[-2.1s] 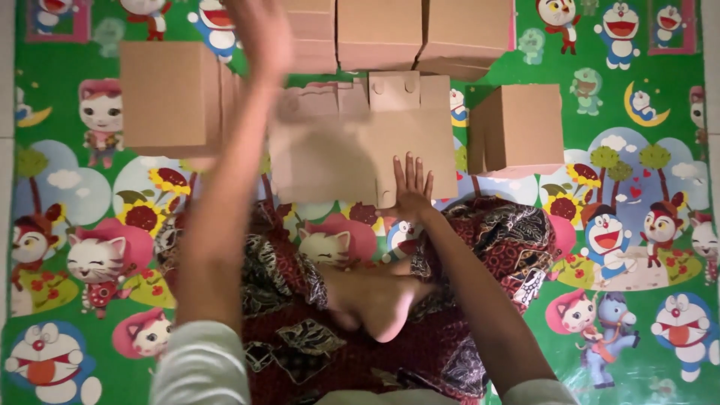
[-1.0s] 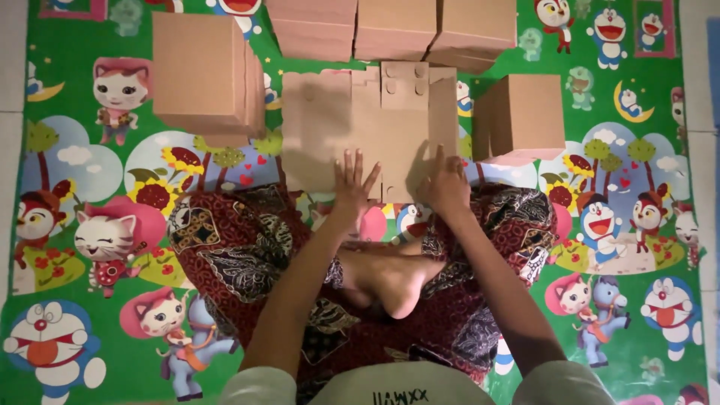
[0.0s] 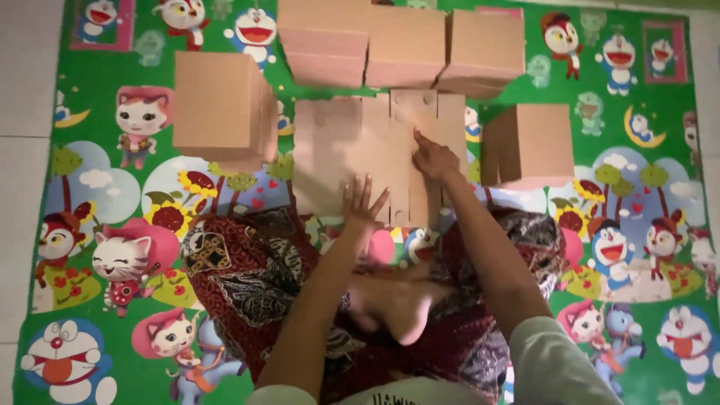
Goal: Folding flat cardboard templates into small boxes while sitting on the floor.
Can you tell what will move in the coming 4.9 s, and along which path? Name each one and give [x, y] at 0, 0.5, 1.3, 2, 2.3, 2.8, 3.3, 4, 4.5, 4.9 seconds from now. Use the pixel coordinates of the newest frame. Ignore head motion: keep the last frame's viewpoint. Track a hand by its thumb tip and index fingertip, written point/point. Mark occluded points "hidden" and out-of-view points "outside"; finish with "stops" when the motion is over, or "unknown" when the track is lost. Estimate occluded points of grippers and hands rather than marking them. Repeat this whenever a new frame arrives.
brown cardboard box template: [369, 166] [375, 167] [359, 166] [349, 164] [350, 167] [346, 160] [343, 161] [361, 168] [367, 179] [372, 184]
left hand: [393, 228]/[390, 190] [399, 211]/[399, 187] [361, 177]/[353, 169] [334, 173]/[343, 139] [330, 169]/[338, 148] [334, 181]/[335, 158] [314, 180]/[324, 177] [314, 189]/[291, 178] [324, 202]/[303, 184] [300, 165]/[308, 149]
right hand: [417, 154]/[415, 131] [425, 196]/[446, 177] [361, 196]/[363, 181] [366, 158]/[376, 137] [362, 139]/[373, 118] [356, 210]/[346, 190] [352, 158]/[347, 146] [396, 160]/[411, 141] [414, 193]/[418, 156] [411, 196]/[416, 158]

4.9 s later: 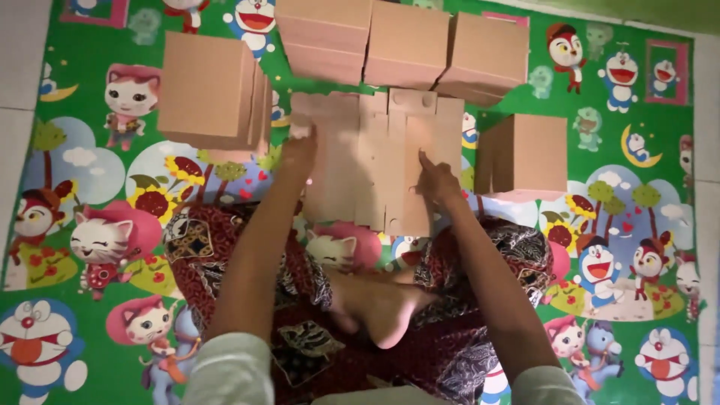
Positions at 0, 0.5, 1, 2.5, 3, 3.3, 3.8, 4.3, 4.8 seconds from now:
brown cardboard box template: [374, 173] [373, 175] [374, 172] [391, 161] [394, 166] [396, 172] [391, 163] [387, 174] [369, 153]
left hand: [303, 149]/[311, 134] [320, 203]/[326, 164] [331, 211]/[323, 167] [400, 169]/[408, 160] [391, 174]/[392, 151] [378, 185]/[377, 158] [368, 242]/[361, 208] [359, 207]/[357, 181] [344, 210]/[337, 200]
right hand: [411, 188]/[420, 151] [418, 180]/[422, 151] [419, 172]/[420, 146] [412, 162]/[419, 138] [417, 173]/[402, 151] [410, 182]/[405, 157] [413, 178]/[410, 159] [429, 217]/[428, 183] [446, 188]/[460, 174]

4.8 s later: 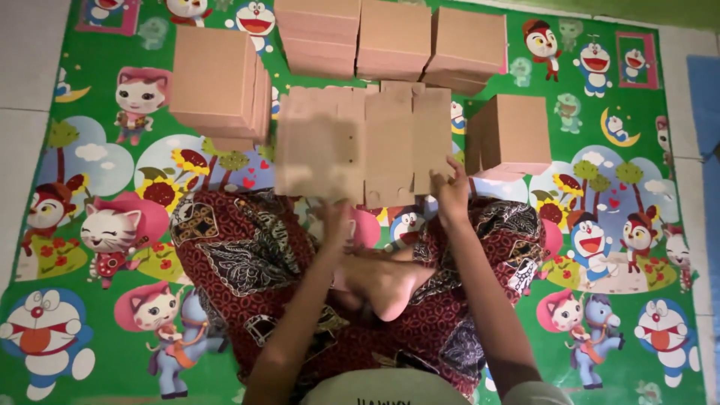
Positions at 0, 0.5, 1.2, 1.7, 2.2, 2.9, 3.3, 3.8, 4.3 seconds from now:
brown cardboard box template: [362, 146] [352, 155] [352, 162] [358, 179] [356, 180] [382, 130] [350, 148] [334, 158] [327, 166]
left hand: [342, 202]/[335, 195] [391, 183]/[391, 173] [388, 174]/[383, 166] [399, 189]/[393, 176] [401, 188]/[395, 178] [424, 152]/[444, 138] [358, 195]/[369, 195] [393, 230]/[391, 210] [368, 210]/[367, 212]
right hand: [438, 174]/[450, 161] [409, 201]/[417, 184] [403, 185]/[406, 180] [405, 183]/[409, 179] [406, 191]/[410, 182] [436, 184]/[440, 175] [469, 180]/[461, 176] [409, 199]/[412, 200] [386, 208]/[387, 207]

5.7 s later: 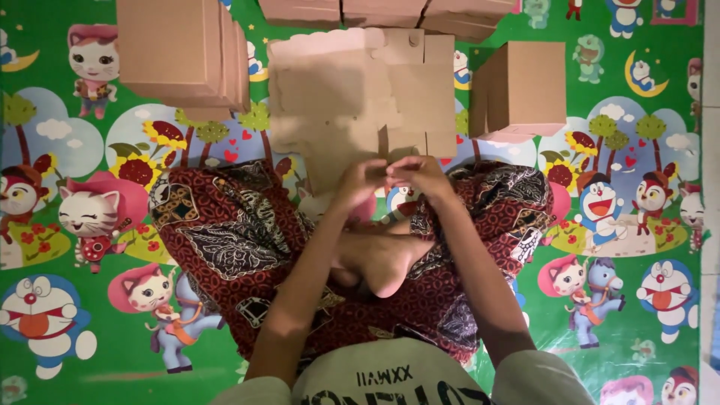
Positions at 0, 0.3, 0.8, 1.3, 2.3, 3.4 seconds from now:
brown cardboard box template: [335, 113] [337, 109] [339, 99] [329, 112] [344, 137] [350, 139]
left hand: [392, 181]/[388, 164] [393, 178]/[386, 168] [389, 122]/[388, 128] [394, 108]/[373, 103] [385, 152]/[386, 144] [400, 157]/[387, 145]
right hand: [391, 171]/[391, 167] [387, 172]/[391, 168] [392, 147]/[396, 145] [390, 149]/[392, 146] [398, 149]/[397, 146] [400, 152]/[402, 150]

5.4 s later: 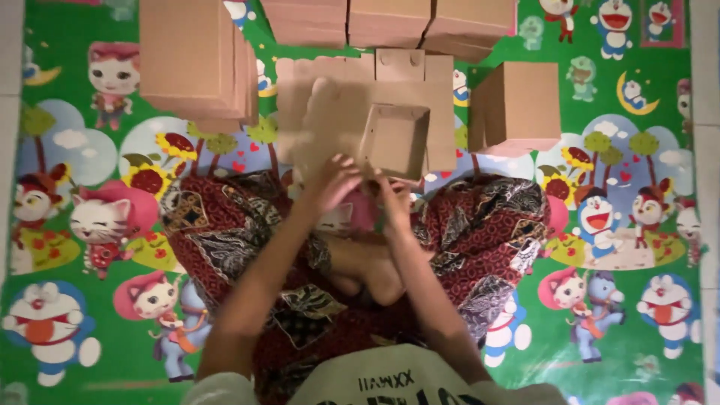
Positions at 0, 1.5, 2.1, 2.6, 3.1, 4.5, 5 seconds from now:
brown cardboard box template: [366, 141] [350, 148] [347, 165] [346, 167] [348, 165] [338, 139] [350, 122]
left hand: [360, 178]/[357, 184] [384, 174]/[389, 167] [386, 179]/[389, 164] [382, 182]/[384, 160] [387, 178]/[389, 157] [378, 168]/[379, 167] [379, 143]/[379, 151]
right hand: [381, 176]/[393, 186] [384, 171]/[383, 169] [394, 173]/[394, 162] [389, 176]/[387, 175] [396, 172]/[397, 171] [403, 155]/[411, 145] [412, 150]/[410, 147]

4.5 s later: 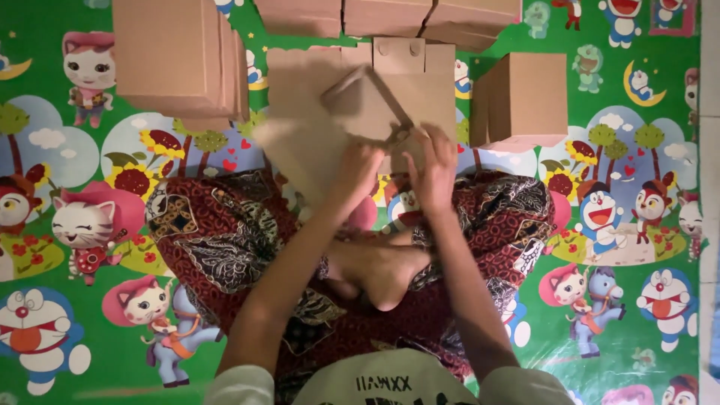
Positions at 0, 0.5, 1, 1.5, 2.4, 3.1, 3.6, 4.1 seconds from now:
brown cardboard box template: [338, 133] [350, 114] [354, 120] [352, 123] [361, 128] [358, 122] stops
left hand: [380, 162]/[380, 160] [380, 135]/[380, 143] [383, 143]/[368, 111] [314, 189]/[329, 169] [350, 196]/[359, 188] [361, 186]/[360, 175] [365, 193]/[368, 182] [362, 180]/[361, 165]
right hand: [405, 149]/[413, 139] [414, 143]/[412, 140] [416, 141]/[413, 137] [336, 190]/[349, 193] [365, 196]/[368, 203] [363, 189]/[363, 186] [368, 185]/[368, 184] [380, 174]/[371, 179]

